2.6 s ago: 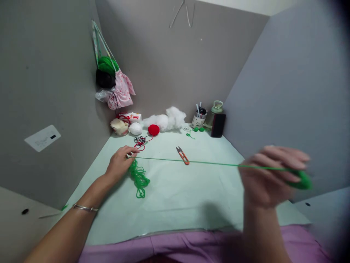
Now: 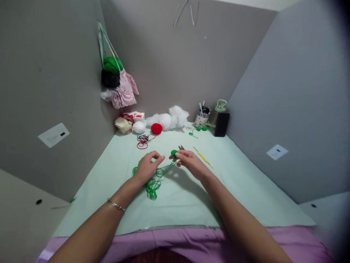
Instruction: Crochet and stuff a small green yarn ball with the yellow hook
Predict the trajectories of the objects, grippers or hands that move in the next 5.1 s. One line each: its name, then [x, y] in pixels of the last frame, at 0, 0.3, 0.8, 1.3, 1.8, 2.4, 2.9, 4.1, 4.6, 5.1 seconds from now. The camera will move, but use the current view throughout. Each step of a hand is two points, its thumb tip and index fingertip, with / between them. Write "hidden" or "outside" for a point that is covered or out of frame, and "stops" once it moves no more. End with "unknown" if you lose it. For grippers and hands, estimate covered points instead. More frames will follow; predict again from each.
small green crochet ball: [174, 154] [171, 158] [167, 158] [164, 161] [167, 165] [164, 167] stops
large white stuffing pile: [170, 119] [170, 119] [170, 119] [170, 119] [170, 119] [173, 116] hidden [162, 119] stops
small white stuffing wad: hidden hidden hidden hidden hidden hidden hidden [152, 160] [149, 164] [148, 149]
oblong white stuffing piece: hidden hidden hidden hidden hidden hidden hidden [183, 122] [182, 124] [150, 141]
left hand: [166, 156]/[162, 160] [169, 158]/[170, 155] [169, 163]/[168, 156] [166, 162]/[161, 160] [166, 164]/[163, 162] [163, 162]/[164, 159] [161, 159]/[163, 156] [155, 145]/[156, 147] [157, 146]/[153, 154] [149, 135]/[150, 135]
right hand: [173, 154]/[172, 160] [172, 154]/[167, 165] [168, 158]/[171, 168] [167, 166]/[166, 171] [170, 161]/[171, 165] [150, 120]/[151, 117] unknown

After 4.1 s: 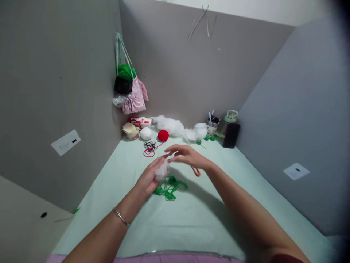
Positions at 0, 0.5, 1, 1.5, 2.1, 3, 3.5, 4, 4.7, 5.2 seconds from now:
small green crochet ball: [172, 180] [172, 180] [172, 180] [172, 180] [173, 176] [174, 168] [174, 168] [169, 176] [177, 167] [177, 166]
small white stuffing wad: [162, 172] [159, 177] [157, 159] [148, 159] [176, 175] [167, 177] [167, 178] [164, 164] [161, 162] [171, 175]
oblong white stuffing piece: [196, 133] [191, 133] [160, 152] [176, 138] [181, 140] stops
left hand: [166, 156]/[166, 158] [168, 158]/[163, 165] [159, 144]/[159, 144] [146, 144]/[150, 144] [179, 165]/[181, 165] [174, 176]/[177, 165] [175, 176]/[176, 169] [164, 153]/[165, 151] [170, 161]/[164, 152] [178, 173]/[173, 166]
right hand: [171, 156]/[167, 152] [192, 119]/[191, 117] [160, 155]/[158, 148] [174, 140]/[173, 139] [179, 167]/[175, 162] [177, 171]/[179, 174] [186, 161]/[184, 164] [169, 180]/[179, 186] [178, 168]/[182, 178] [177, 173]/[178, 179]

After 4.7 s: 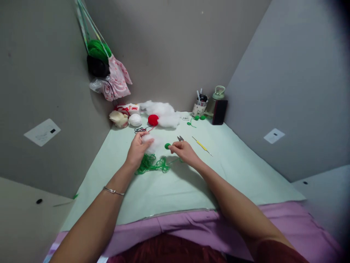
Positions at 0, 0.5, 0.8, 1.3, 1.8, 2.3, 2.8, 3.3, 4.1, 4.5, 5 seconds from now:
small green crochet ball: [167, 146] [167, 146] [167, 145] [167, 145] [167, 145] [170, 142] [167, 145] [166, 146] [160, 147] [164, 146] [161, 147]
small white stuffing wad: [150, 143] [162, 154] [162, 154] [162, 155] [166, 155] [161, 155] [163, 156] [162, 156] [159, 158] [163, 159] [160, 157]
left hand: [158, 140]/[153, 134] [167, 151]/[162, 146] [167, 150]/[163, 148] [163, 151]/[162, 144] [169, 143]/[171, 151] [164, 143]/[162, 148] [169, 149]/[164, 146] [167, 150]/[163, 147] [161, 146]/[158, 146] [167, 145]/[161, 148] [165, 147]/[158, 148]
right hand: [167, 146]/[172, 155] [168, 152]/[169, 156] [169, 152]/[169, 157] [168, 148]/[173, 153] [167, 145]/[170, 154] [171, 144]/[175, 149] [170, 149]/[167, 151] [168, 150]/[167, 153] [165, 152]/[164, 156] [166, 151]/[170, 153] [167, 154]/[167, 155]

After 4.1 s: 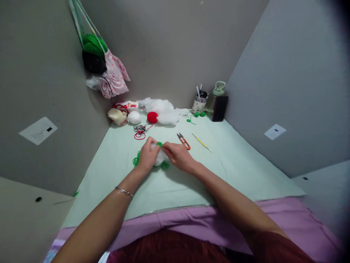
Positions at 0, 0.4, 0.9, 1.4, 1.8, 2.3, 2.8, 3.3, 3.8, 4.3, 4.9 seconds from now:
small white stuffing wad: [159, 156] [162, 156] [159, 155] [165, 150] [159, 152] [163, 151] [159, 153] stops
left hand: [160, 143]/[158, 144] [166, 142]/[160, 145] [164, 144]/[157, 145] [168, 143]/[164, 145] [162, 147]/[157, 146] [168, 145]/[161, 144] [164, 147]/[157, 146] [169, 146]/[160, 144] [164, 146]/[158, 146] stops
right hand: [164, 150]/[163, 153] [166, 148]/[169, 150] [167, 151]/[166, 152] [169, 146]/[172, 149] [164, 151]/[166, 152] [168, 145]/[172, 148] [164, 153]/[168, 153] [167, 147]/[171, 151] [165, 151]/[169, 152] [164, 151]/[167, 153] [168, 144]/[172, 142]

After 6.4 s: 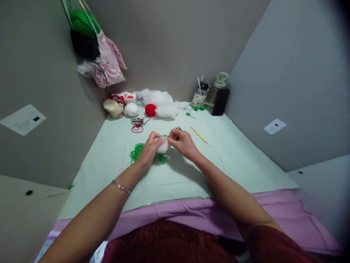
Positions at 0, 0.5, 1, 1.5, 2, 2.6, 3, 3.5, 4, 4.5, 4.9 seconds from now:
small white stuffing wad: [162, 145] [158, 148] [160, 144] [159, 145] [158, 146] [158, 151] [159, 150] [167, 146] [164, 149] stops
right hand: [167, 140]/[172, 142] [164, 150]/[166, 147] [167, 137]/[171, 143] [164, 143]/[170, 145] [160, 146]/[166, 148] [168, 136]/[171, 132] [165, 142]/[167, 143] [169, 137]/[174, 141] [165, 140]/[169, 145] [165, 140]/[170, 144] [164, 141]/[166, 145]

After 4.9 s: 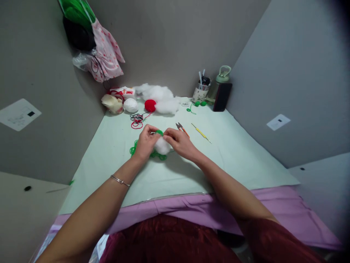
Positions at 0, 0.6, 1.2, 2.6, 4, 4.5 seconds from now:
left hand: [162, 135]/[157, 132] [165, 133]/[158, 132] [164, 134]/[158, 132] [167, 136]/[160, 132] [165, 134]/[159, 130] [170, 135]/[159, 131]
right hand: [164, 137]/[165, 141] [168, 129]/[173, 132] [163, 137]/[167, 140] [162, 131]/[170, 140] [164, 139]/[167, 143] [166, 132]/[171, 138]

